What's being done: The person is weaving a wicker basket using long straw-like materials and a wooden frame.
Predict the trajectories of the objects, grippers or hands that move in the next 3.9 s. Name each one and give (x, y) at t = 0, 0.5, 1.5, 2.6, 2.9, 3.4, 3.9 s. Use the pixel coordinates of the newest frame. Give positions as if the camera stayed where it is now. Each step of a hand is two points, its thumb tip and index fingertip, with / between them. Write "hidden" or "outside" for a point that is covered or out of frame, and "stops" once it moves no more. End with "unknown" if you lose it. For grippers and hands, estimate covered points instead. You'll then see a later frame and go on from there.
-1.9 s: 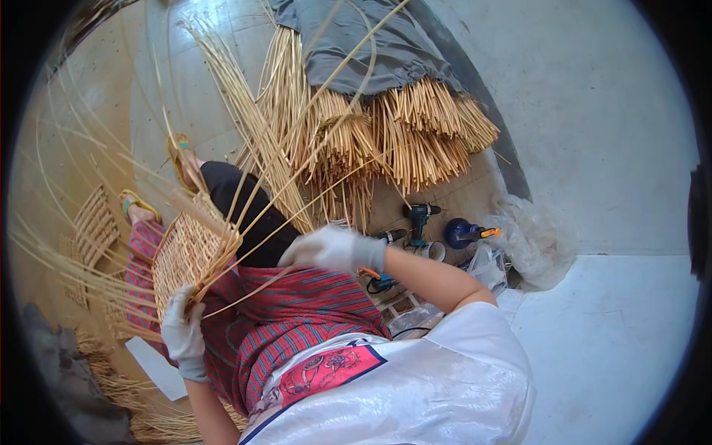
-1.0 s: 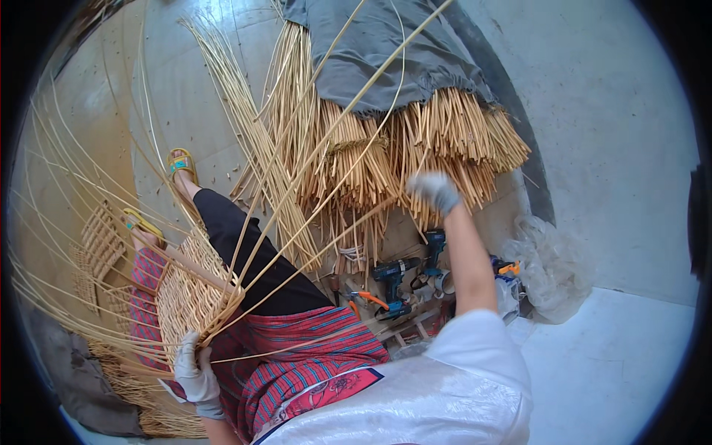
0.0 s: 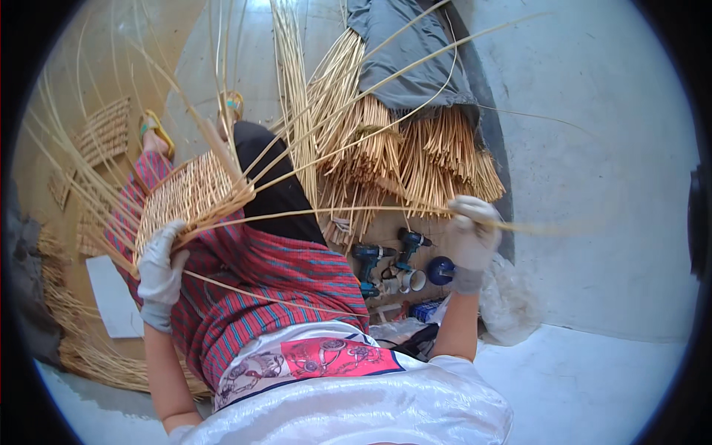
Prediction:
partly woven wicker basket: (189, 198) (186, 212) (176, 223) (174, 224) (181, 220) stops
long wicker strand: (512, 226) (334, 239) (315, 163) hidden hidden hidden hidden
left hand: (182, 256)/(179, 224) (185, 269)/(194, 228) (201, 242)/(201, 221) (208, 231)/(204, 202) (214, 230)/(213, 196) (217, 225)/(222, 205) (212, 219)/(223, 207)
right hand: (463, 210)/(464, 203) (267, 258)/(263, 246) (259, 185)/(262, 154) (123, 154)/(126, 142) (264, 152)/(262, 127) (280, 210)/(271, 213) (234, 99)/(264, 22)

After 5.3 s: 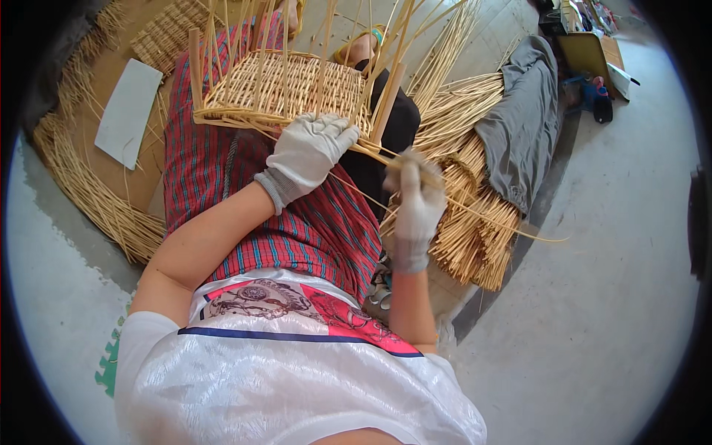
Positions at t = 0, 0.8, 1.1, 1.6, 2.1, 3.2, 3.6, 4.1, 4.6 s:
partly woven wicker basket: (289, 89) (277, 79) (279, 79) (286, 81) (294, 76) (302, 95) (306, 102) stops
left hand: (337, 145)/(356, 124) (339, 115)/(350, 89) (348, 127)/(350, 113) (375, 115)/(359, 105) (356, 137)/(365, 114) (229, 124)/(239, 97) (239, 118)/(242, 95) (251, 124)/(250, 104) (256, 115)/(242, 104)
right hand: (405, 166)/(409, 151) (363, 127)/(384, 98) (371, 136)/(384, 119) (379, 140)/(382, 122) (385, 117)/(404, 42) (350, 142)/(361, 123) (304, 165)/(310, 144) (491, 169)/(566, 141) (226, 37)/(233, 36)

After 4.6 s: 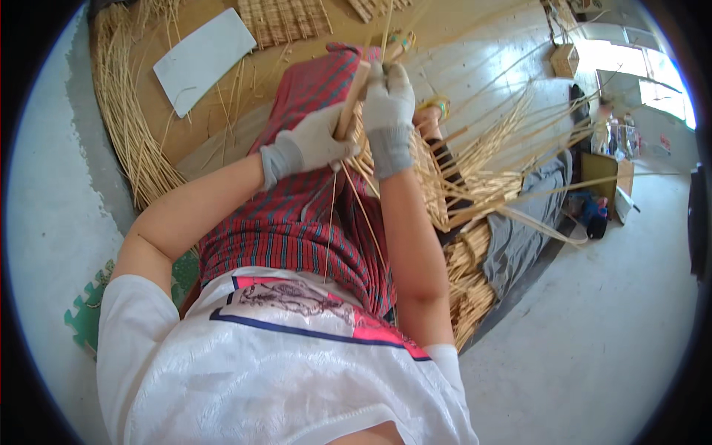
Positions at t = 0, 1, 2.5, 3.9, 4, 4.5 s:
partly woven wicker basket: (403, 161) (396, 157) (376, 132) (377, 139) (382, 141) (386, 150)
left hand: (359, 149)/(351, 133) (366, 141)/(342, 133) (360, 156)/(376, 151) (377, 168)/(405, 157) (379, 171)/(403, 162) (382, 174)/(396, 166)
right hand: (369, 68)/(370, 69) (404, 203)/(400, 188) (384, 105)/(409, 69) (443, 184)/(445, 174) (464, 225)/(468, 214) (480, 198)/(505, 183)

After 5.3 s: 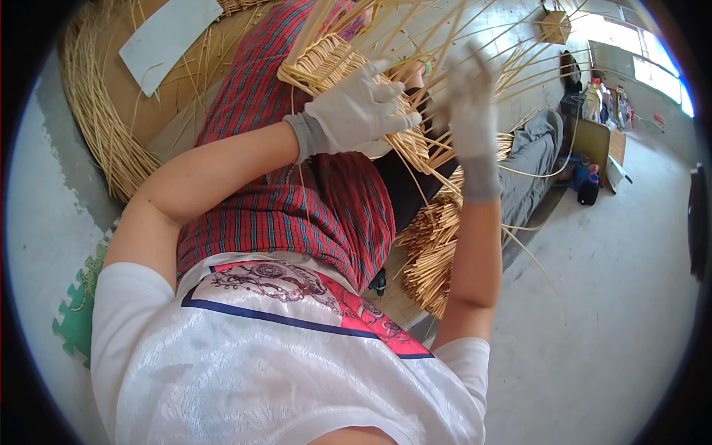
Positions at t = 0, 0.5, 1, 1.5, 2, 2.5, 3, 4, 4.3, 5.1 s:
partly woven wicker basket: (356, 95) (356, 96) (362, 85) (379, 101) (393, 101) (397, 99) (382, 98) (334, 77) (361, 90) (365, 89)
long wicker strand: hidden hidden hidden hidden hidden hidden (117, 180) (337, 145) (471, 212) (406, 215)
left hand: (387, 124)/(419, 118) (375, 120)/(412, 110) (377, 137)/(397, 121) (341, 121)/(355, 103) (157, 172)/(149, 168) (132, 187)/(130, 190) (139, 182)/(138, 189) (301, 198)/(319, 194) (373, 155)/(394, 129) (333, 186)/(345, 175)
right hand: (439, 80)/(449, 60) (479, 124)/(479, 121) (393, 140)/(413, 110) (396, 144)/(431, 120) (421, 148)/(458, 123) (423, 146)/(460, 115) (413, 139)/(450, 106) (377, 194)/(375, 144) (477, 233)/(472, 224) (372, 173)/(377, 170)

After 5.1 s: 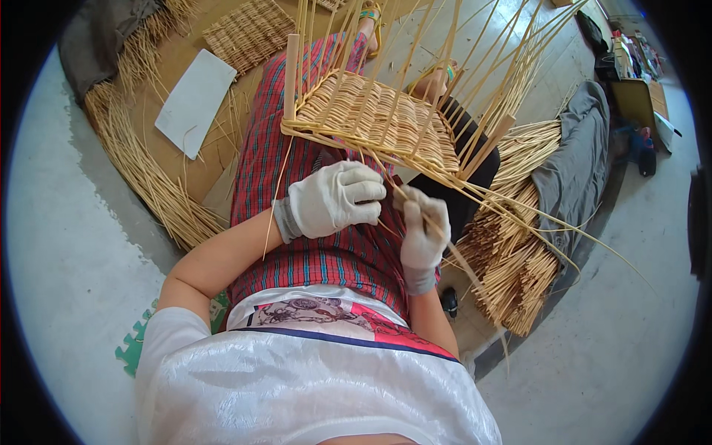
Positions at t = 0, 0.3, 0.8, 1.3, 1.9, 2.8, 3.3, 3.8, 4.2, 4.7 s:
partly woven wicker basket: (376, 120) (377, 121) (379, 122) (375, 121) (372, 120) (369, 106) (365, 108) (357, 103) (358, 105) (374, 113)
long wicker strand: (445, 240) (498, 223) hidden hidden hidden hidden hidden hidden hidden hidden
left hand: (366, 222)/(373, 211) (393, 171)/(423, 153) (398, 158)/(427, 142) (414, 180)/(432, 154) (426, 179)/(440, 163) (431, 146)/(447, 128) (426, 143)/(434, 129) (485, 109)/(466, 103) (478, 118)/(456, 106) (462, 140)/(449, 125)
right hand: (405, 202)/(410, 198) (437, 177)/(423, 171) (526, 193)/(556, 192) (442, 43)/(440, 36) (482, 97)/(490, 80) (447, 156)/(483, 109) (451, 153)/(467, 148) (454, 144)/(466, 133) (457, 145)/(467, 136) (472, 157)/(469, 147)

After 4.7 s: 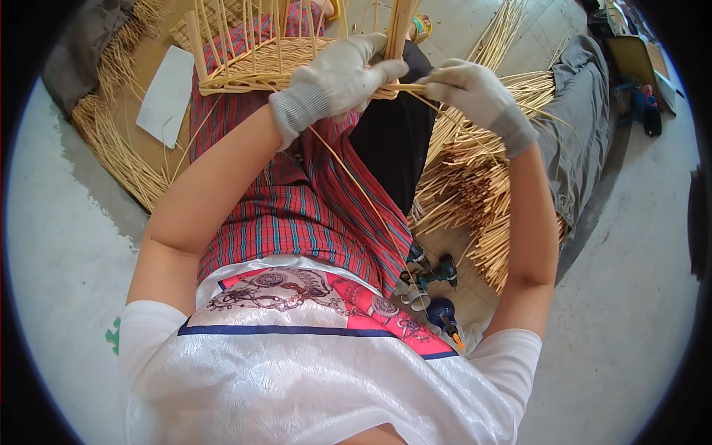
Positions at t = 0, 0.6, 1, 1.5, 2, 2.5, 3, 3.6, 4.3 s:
partly woven wicker basket: (298, 61) (295, 57) (297, 57) (303, 59) (304, 59) (307, 56) (309, 54) (317, 52) (295, 56)
left hand: (400, 69)/(390, 60) (386, 92)/(392, 64) (391, 100)/(386, 58) (340, 146)/(361, 135) (345, 139)/(345, 130) (369, 102)/(366, 94) (396, 80)/(384, 69) (394, 108)/(381, 78) (383, 110)/(370, 73)
right hand: (424, 90)/(423, 82) (393, 69)/(419, 6) (421, 74)/(418, 61) (387, 153)/(357, 164) (356, 149)/(341, 161) (431, 100)/(433, 92) (413, 117)/(416, 112) (418, 124)/(427, 113) (383, 93)/(406, 30)

